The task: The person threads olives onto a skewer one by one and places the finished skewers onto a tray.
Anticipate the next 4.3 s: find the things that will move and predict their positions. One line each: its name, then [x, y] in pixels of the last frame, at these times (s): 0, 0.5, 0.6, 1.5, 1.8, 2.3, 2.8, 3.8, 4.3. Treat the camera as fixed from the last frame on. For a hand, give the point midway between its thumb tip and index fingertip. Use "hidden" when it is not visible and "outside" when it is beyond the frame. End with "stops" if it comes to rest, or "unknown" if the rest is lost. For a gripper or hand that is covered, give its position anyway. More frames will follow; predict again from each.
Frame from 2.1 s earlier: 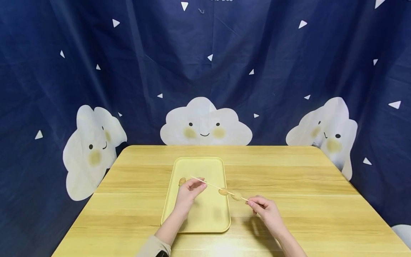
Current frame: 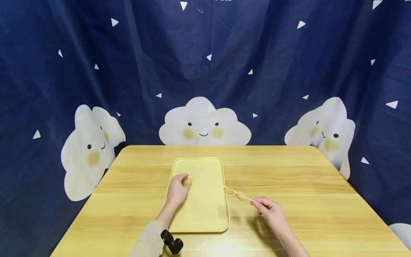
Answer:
wooden skewer with olives: [231, 190] [232, 189] [233, 188] [246, 191] [248, 191] [249, 197] [247, 201] [242, 200] [240, 200]
yellow-brown olive: [187, 181] [191, 179] [193, 179] [207, 184] [208, 186] [206, 187] stops
left hand: [187, 180] [191, 177] [193, 178] [208, 185] [208, 187] [207, 189] stops
right hand: [252, 205] [253, 204] [254, 204] [269, 206] [271, 206] [274, 210] [272, 212] [267, 211] [264, 210]

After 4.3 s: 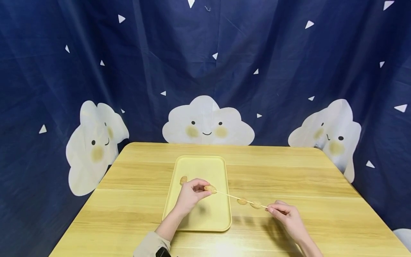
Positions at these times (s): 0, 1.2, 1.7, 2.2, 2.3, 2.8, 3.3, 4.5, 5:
wooden skewer with olives: [243, 200] [237, 197] [233, 194] [230, 192] [230, 192] [228, 191] [227, 191] [223, 192] [224, 195]
right hand: [267, 211] [261, 207] [257, 204] [253, 200] [253, 200] [252, 200] [250, 200] [246, 201] [247, 205]

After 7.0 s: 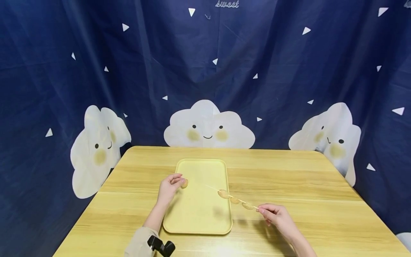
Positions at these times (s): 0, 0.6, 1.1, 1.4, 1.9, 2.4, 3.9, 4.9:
wooden skewer with olives: [236, 199] [238, 198] [239, 197] [239, 197] [238, 198] [238, 197] [244, 201] [245, 204]
yellow-brown olive: [223, 194] [226, 193] [228, 192] [228, 192] [227, 193] [226, 193] [232, 197] [233, 200]
yellow-brown olive: [184, 183] [185, 183] [186, 182] [186, 182] [189, 182] [194, 181] [204, 191] [206, 192]
left hand: [182, 178] [183, 179] [186, 182] [185, 182] [189, 182] [195, 182] [205, 193] [205, 194]
right hand: [258, 212] [260, 212] [261, 211] [261, 211] [260, 212] [260, 211] [266, 213] [268, 215]

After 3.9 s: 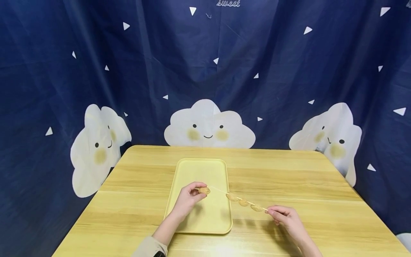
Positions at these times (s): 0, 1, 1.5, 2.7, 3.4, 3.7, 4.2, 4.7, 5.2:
wooden skewer with olives: [244, 201] [245, 204] [245, 204] [240, 204] [239, 203] [239, 203] [236, 203] [234, 203] [229, 202]
yellow-brown olive: [232, 197] [233, 200] [234, 202] [228, 201] [226, 199] [226, 200] [224, 199] [223, 199] [217, 198]
right hand: [267, 213] [269, 215] [269, 216] [262, 216] [261, 213] [261, 213] [258, 213] [257, 213] [253, 215]

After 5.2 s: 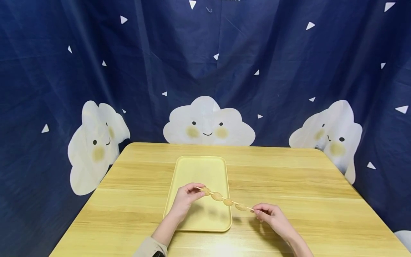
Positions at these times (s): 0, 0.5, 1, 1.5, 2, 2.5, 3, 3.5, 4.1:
wooden skewer with olives: [229, 201] [225, 204] [222, 202] [225, 191] [218, 190] [207, 190] [199, 192] stops
yellow-brown olive: [217, 196] [214, 197] [209, 189] [215, 175] [209, 173] [204, 173] [197, 177] stops
yellow-brown olive: [205, 191] [204, 188] [200, 180] [209, 166] [205, 166] [203, 165] [196, 169] stops
left hand: [204, 192] [201, 187] [194, 180] [176, 183] [166, 203] [167, 208] stops
right hand: [253, 213] [247, 222] [237, 222] [234, 210] [223, 206] [207, 205] [197, 207] [196, 209] [194, 210]

